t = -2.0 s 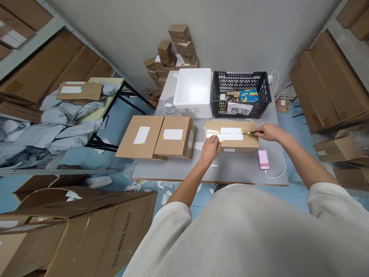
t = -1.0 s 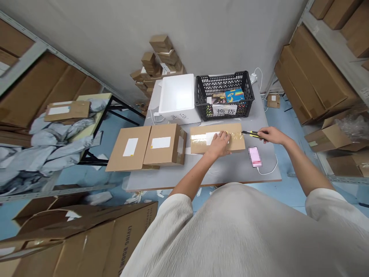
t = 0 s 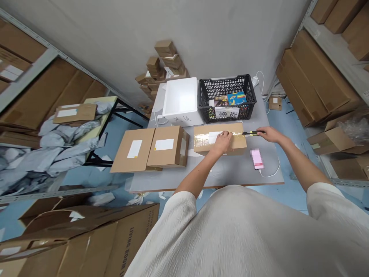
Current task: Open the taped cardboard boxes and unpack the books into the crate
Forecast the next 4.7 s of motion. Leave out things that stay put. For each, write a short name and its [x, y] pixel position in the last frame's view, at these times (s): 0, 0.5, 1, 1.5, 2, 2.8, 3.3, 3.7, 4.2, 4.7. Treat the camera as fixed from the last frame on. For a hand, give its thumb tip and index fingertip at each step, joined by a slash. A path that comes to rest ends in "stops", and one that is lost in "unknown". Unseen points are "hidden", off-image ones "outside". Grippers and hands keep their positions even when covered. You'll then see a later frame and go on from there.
yellow and black utility knife: [254, 133] [249, 132] [250, 133] [250, 132] [251, 136] [254, 139] [252, 139] [253, 138] [248, 131] [233, 128]
left hand: [232, 151]/[232, 136] [232, 152]/[233, 137] [231, 153]/[233, 137] [231, 153]/[233, 137] [231, 153]/[233, 137] [230, 137]/[232, 128] [231, 135]/[231, 126] [231, 134]/[231, 127] [230, 137]/[229, 130] [221, 149]/[219, 140]
right hand: [256, 133]/[254, 134] [253, 130]/[249, 130] [254, 131]/[250, 131] [253, 129]/[248, 130] [253, 137]/[248, 137] [257, 141]/[253, 139] [257, 143]/[252, 137] [256, 141]/[252, 135] [249, 135]/[248, 129] [235, 131]/[233, 126]

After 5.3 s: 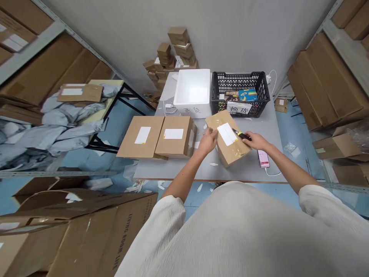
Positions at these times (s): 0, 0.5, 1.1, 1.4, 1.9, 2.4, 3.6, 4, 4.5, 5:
long taped cardboard box: [227, 138] [217, 138] [221, 134] [219, 136] stops
yellow and black utility knife: [242, 135] [238, 129] [247, 126] [249, 132] [254, 136] [252, 137] [258, 147] [254, 138] [251, 142] [251, 142]
left hand: [216, 138]/[218, 131] [234, 142]/[224, 128] [223, 147]/[232, 132] [230, 148]/[233, 135] [229, 151]/[233, 136] [228, 151]/[232, 136] [229, 151]/[233, 136] [230, 134]/[233, 127] stops
right hand: [243, 140]/[243, 136] [237, 134]/[238, 131] [244, 130]/[247, 130] [247, 134]/[248, 135] [256, 138]/[257, 139] [254, 137]/[252, 138] [257, 146]/[256, 148] [256, 138]/[254, 138] [254, 146]/[249, 140] [254, 146]/[249, 140]

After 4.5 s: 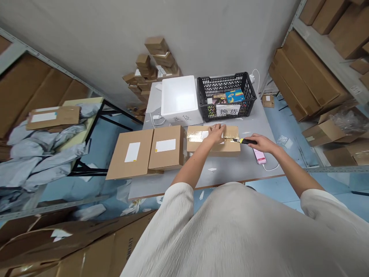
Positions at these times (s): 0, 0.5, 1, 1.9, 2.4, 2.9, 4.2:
yellow and black utility knife: [245, 141] [245, 141] [250, 136] [254, 132] [253, 141] [248, 147] [247, 158]
left hand: [224, 140]/[226, 127] [225, 138]/[225, 128] [225, 137]/[225, 128] [218, 141]/[216, 132] [217, 142]/[213, 133] [217, 143]/[213, 136] [203, 149]/[195, 139]
right hand: [249, 145]/[243, 139] [248, 145]/[243, 139] [252, 140]/[249, 134] [253, 136]/[253, 135] [251, 142]/[253, 141] [246, 147]/[249, 146] [235, 144]/[236, 132]

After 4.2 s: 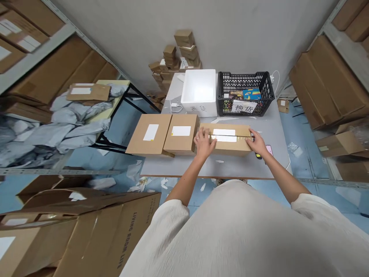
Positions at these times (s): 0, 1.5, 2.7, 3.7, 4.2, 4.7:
left hand: [215, 139]/[210, 129] [213, 142]/[208, 137] [207, 159]/[220, 148] [209, 151]/[210, 125] [210, 152]/[212, 127] [211, 154]/[210, 126]
right hand: [247, 139]/[249, 129] [247, 126]/[246, 121] [236, 135]/[247, 120] [257, 129]/[262, 120] [265, 133]/[269, 128] [226, 138]/[227, 136]

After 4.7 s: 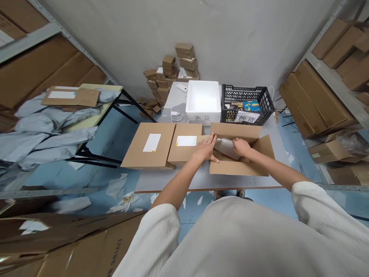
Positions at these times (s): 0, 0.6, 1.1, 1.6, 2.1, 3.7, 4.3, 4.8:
long taped cardboard box: [238, 149] [236, 150] [237, 151] [233, 151] [232, 148] [235, 146] [229, 130] [225, 123]
white book with illustrated cover: [227, 147] [229, 150] [233, 153] [285, 119] [274, 150] [263, 161] stops
translucent white wrapping paper: [227, 147] [229, 150] [233, 153] [285, 119] [274, 150] [263, 161] stops
left hand: [220, 164]/[217, 135] [220, 165]/[217, 138] [218, 165]/[215, 138] [215, 164]/[214, 142] [219, 157]/[213, 147] unknown
right hand: [234, 147]/[234, 145] [232, 149]/[230, 147] [239, 149]/[236, 147] [297, 125]/[299, 121] [280, 149]/[282, 147] [258, 165]/[255, 149] [250, 144]/[247, 131] [243, 133]/[244, 120]

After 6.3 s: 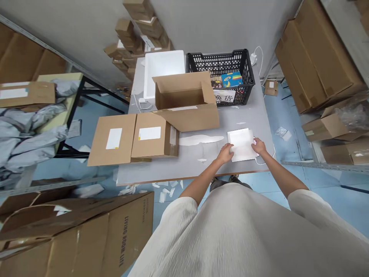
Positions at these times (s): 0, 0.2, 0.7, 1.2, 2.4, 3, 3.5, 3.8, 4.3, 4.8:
white book with illustrated cover: [242, 145] [241, 144] [235, 145] [226, 147] [228, 147] [227, 147] [228, 147] [227, 148] [222, 149] [221, 150]
translucent white wrapping paper: [242, 145] [241, 144] [235, 145] [226, 146] [229, 145] [227, 143] [224, 148] [222, 150] [216, 151] [221, 151]
left hand: [232, 153]/[234, 146] [235, 153]/[236, 148] [230, 157]/[229, 151] [225, 158]/[225, 153] [229, 155]/[231, 150] [223, 151]/[224, 146] [206, 156]/[209, 153] [195, 160]/[199, 156] [197, 160]/[202, 157] [207, 160]/[210, 157]
right hand: [252, 145]/[252, 140] [250, 146]/[251, 142] [245, 148]/[243, 145] [235, 148]/[232, 147] [240, 149]/[239, 146] [228, 146]/[228, 146] [223, 153]/[221, 152] [228, 156]/[228, 151] [222, 160]/[220, 156] [231, 158]/[232, 155]

